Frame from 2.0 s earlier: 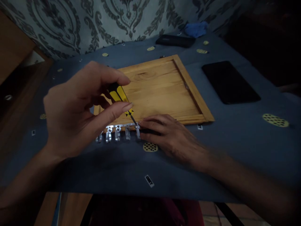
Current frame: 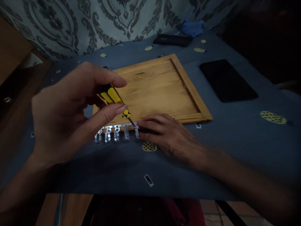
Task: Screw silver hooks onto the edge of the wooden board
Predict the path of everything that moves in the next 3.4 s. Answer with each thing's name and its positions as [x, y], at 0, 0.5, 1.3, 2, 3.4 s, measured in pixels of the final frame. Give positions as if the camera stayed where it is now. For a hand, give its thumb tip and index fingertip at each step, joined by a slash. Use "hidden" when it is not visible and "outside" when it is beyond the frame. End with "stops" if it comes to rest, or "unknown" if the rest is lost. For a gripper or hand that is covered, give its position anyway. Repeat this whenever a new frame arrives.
yellow and black screwdriver: [115, 99] [118, 102] [120, 102] [123, 102] [119, 101]
left hand: [123, 104]/[128, 83] [128, 106]/[132, 91] [131, 107]/[132, 92] [131, 109]/[134, 90] [126, 105]/[120, 87]

